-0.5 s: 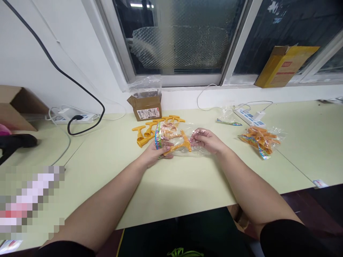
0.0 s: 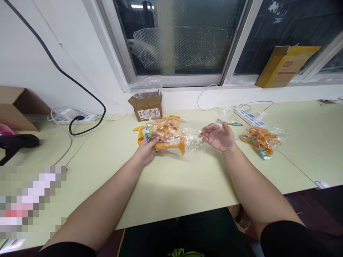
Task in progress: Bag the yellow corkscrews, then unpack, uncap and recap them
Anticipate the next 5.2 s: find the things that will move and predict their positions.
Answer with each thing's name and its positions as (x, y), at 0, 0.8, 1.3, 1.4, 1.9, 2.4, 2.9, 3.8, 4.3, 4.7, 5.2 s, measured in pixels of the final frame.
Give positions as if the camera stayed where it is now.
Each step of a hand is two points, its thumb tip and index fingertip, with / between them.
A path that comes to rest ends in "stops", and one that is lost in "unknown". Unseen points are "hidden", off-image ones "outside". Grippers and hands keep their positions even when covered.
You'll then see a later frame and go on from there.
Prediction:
clear plastic bag with colorful header: (171, 136) (171, 135) (171, 133) (172, 133) (174, 137) (174, 138) (173, 139) (177, 143) stops
yellow T-shaped corkscrew: (170, 146) (170, 144) (170, 143) (170, 143) (173, 147) (174, 147) (172, 146) (177, 152) stops
yellow T-shaped corkscrew: hidden hidden (209, 133) (220, 127) (194, 133) (197, 127) (190, 137) (183, 142) (188, 148) (179, 141) (179, 146)
left hand: (161, 138)/(159, 136) (159, 137)/(157, 135) (159, 135)/(156, 135) (159, 136)/(157, 135) (163, 138)/(162, 136) (164, 138)/(163, 137) (162, 137)/(162, 133) (168, 143)/(168, 139) (165, 140)/(167, 137) (171, 148)/(170, 138) (168, 144)/(170, 141)
right hand: (221, 121)/(208, 127) (191, 141)/(193, 142) (216, 126)/(217, 125) (225, 118)/(226, 119) (203, 126)/(208, 125) (205, 126)/(210, 126) (199, 132)/(197, 130) (193, 136)/(191, 130) (195, 145)/(192, 136) (190, 139)/(189, 135) (187, 144)/(188, 146)

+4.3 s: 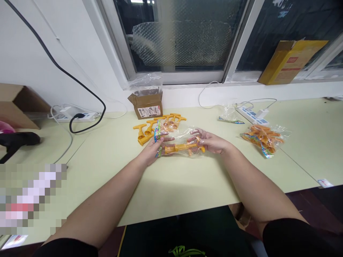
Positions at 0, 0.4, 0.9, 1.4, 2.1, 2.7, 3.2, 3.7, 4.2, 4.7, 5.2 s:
clear plastic bag with colorful header: (177, 142) (176, 142) (177, 142) (176, 142) (173, 140) (155, 132) (171, 143) (169, 140) (165, 138) (170, 141) (170, 142)
yellow T-shaped corkscrew: (176, 150) (178, 150) (178, 151) (176, 151) (174, 148) (160, 138) (165, 152) (166, 148) (167, 147) (170, 151) (172, 151)
yellow T-shaped corkscrew: (189, 146) (180, 139) (180, 144) (177, 146) (174, 143) (160, 132) (167, 146) (168, 143) (168, 142) (171, 146) (173, 147)
yellow T-shaped corkscrew: hidden hidden hidden hidden hidden hidden hidden hidden (204, 132) (196, 135) (187, 140)
left hand: (165, 138)/(168, 135) (172, 146)/(170, 136) (169, 143)/(170, 139) (169, 143)/(168, 143) (170, 144)/(168, 139) (156, 134)/(153, 131) (160, 137)/(160, 135) (161, 135)/(159, 135) (163, 138)/(162, 135) (166, 140)/(166, 138) (168, 141)/(169, 138)
right hand: (196, 143)/(193, 134) (191, 137)/(190, 133) (188, 142)/(189, 144) (189, 146)/(190, 138) (192, 146)/(186, 137) (202, 127)/(200, 126) (179, 135)/(174, 125) (185, 139)/(185, 136) (205, 136)/(208, 135) (201, 134)/(205, 132) (193, 140)/(192, 134)

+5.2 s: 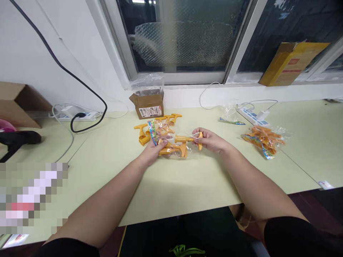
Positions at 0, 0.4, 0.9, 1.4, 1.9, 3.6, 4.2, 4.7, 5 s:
clear plastic bag with colorful header: (171, 142) (176, 144) (177, 146) (178, 147) (174, 145) (169, 142) (167, 140) (173, 144) (176, 146)
yellow T-shaped corkscrew: (173, 151) (176, 154) (178, 156) (179, 157) (174, 154) (168, 151) (169, 150) (172, 154) (174, 157)
yellow T-shaped corkscrew: (174, 147) (177, 149) (178, 151) (179, 152) (175, 149) (169, 146) (169, 145) (173, 149) (175, 152)
yellow T-shaped corkscrew: (189, 140) (186, 137) (184, 143) (180, 143) (174, 143) (170, 140) (169, 140) (174, 143) (176, 147)
yellow T-shaped corkscrew: hidden hidden hidden hidden hidden hidden (207, 128) (196, 134) (187, 140)
left hand: (169, 141)/(170, 138) (170, 141)/(170, 135) (170, 143)/(174, 137) (173, 145)/(172, 139) (169, 140)/(165, 137) (162, 136)/(161, 133) (164, 136)/(163, 135) (167, 139)/(166, 138) (169, 142)/(167, 138)
right hand: (194, 141)/(193, 134) (190, 136)/(190, 134) (189, 144)/(186, 138) (186, 145)/(183, 138) (186, 141)/(188, 137) (192, 140)/(191, 141) (212, 132)/(210, 129) (203, 135)/(201, 133) (197, 141)/(193, 134)

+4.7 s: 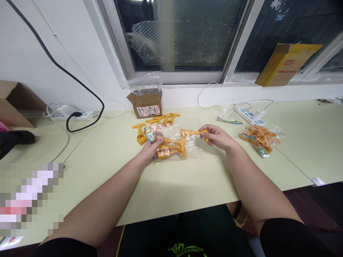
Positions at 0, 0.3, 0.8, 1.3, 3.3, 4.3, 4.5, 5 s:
yellow T-shaped corkscrew: (195, 133) (185, 139) (179, 138) (175, 142) (168, 136) (172, 139) (172, 140) (174, 143)
yellow T-shaped corkscrew: hidden hidden hidden hidden hidden (199, 139) (198, 135) (192, 139)
left hand: (166, 139)/(165, 137) (167, 141)/(166, 137) (169, 144)/(170, 137) (167, 141)/(168, 137) (156, 133)/(165, 139) (159, 134)/(165, 137) (161, 135)/(164, 137) (164, 137)/(165, 138)
right hand: (201, 135)/(199, 132) (195, 140)/(191, 134) (191, 137)/(190, 132) (186, 139)/(190, 144) unknown

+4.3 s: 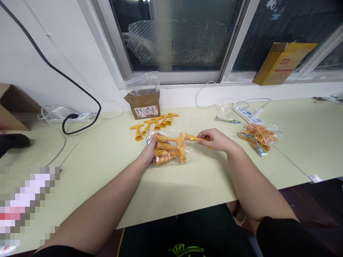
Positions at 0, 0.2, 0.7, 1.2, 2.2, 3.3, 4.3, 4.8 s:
clear plastic bag with colorful header: (171, 148) (171, 148) (173, 150) (173, 150) (174, 151) (173, 176) stops
yellow T-shaped corkscrew: (169, 159) (169, 159) (171, 160) (171, 159) (171, 162) (187, 185) stops
yellow T-shaped corkscrew: (169, 153) (169, 153) (171, 154) (171, 154) (170, 156) (180, 183) (178, 186) (178, 186)
yellow T-shaped corkscrew: (170, 147) (170, 147) (172, 149) (172, 149) (172, 151) (175, 178) (171, 182) (172, 181)
yellow T-shaped corkscrew: (170, 140) (170, 140) (172, 143) (172, 144) (173, 147) (169, 174) (165, 179) (165, 179)
yellow T-shaped corkscrew: (197, 138) (196, 135) (190, 139) (191, 139) (185, 141) (173, 158) (165, 169) (165, 171)
left hand: (157, 134)/(163, 137) (159, 135)/(162, 137) (162, 138)/(163, 138) (161, 137)/(164, 135) (164, 139)/(165, 140) (176, 149)/(175, 154) (175, 145)/(171, 148) (174, 144)/(170, 147)
right hand: (198, 143)/(198, 142) (197, 139)/(196, 138) (195, 143)/(191, 139) (198, 143)/(188, 138) (191, 142)/(185, 140) (183, 147)/(183, 145) (183, 162)/(173, 155) (185, 162)/(179, 157)

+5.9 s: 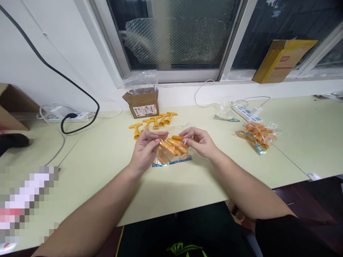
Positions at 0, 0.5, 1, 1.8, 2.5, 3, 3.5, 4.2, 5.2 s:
clear plastic bag with colorful header: (172, 148) (173, 150) (173, 150) (175, 149) (176, 154) (176, 155) (175, 157) (177, 157) (176, 149)
yellow T-shaped corkscrew: (181, 145) (183, 149) (182, 146) (185, 143) (188, 152) (188, 154) (188, 157) (190, 153) hidden
yellow T-shaped corkscrew: (176, 147) (178, 150) (177, 147) (179, 145) (182, 153) (182, 155) (181, 159) (183, 155) hidden
yellow T-shaped corkscrew: (171, 148) (173, 150) (172, 149) (174, 147) (176, 154) (175, 155) (175, 157) (177, 155) hidden
yellow T-shaped corkscrew: (167, 150) (168, 151) (167, 150) (169, 148) (170, 157) (169, 158) (168, 160) (171, 160) hidden
left hand: (161, 140)/(155, 139) (170, 146)/(169, 141) (171, 158)/(167, 134) (172, 159)/(167, 131) (169, 144)/(165, 142) (171, 148)/(169, 139) (170, 146)/(168, 140) (162, 138)/(169, 142) (167, 140)/(168, 139)
right hand: (184, 141)/(185, 140) (181, 150)/(177, 140) (180, 159)/(173, 139) (180, 155)/(175, 136) (181, 138)/(182, 140) (178, 152)/(177, 139) (178, 154)/(181, 143) (182, 140)/(181, 142) (182, 136)/(181, 139)

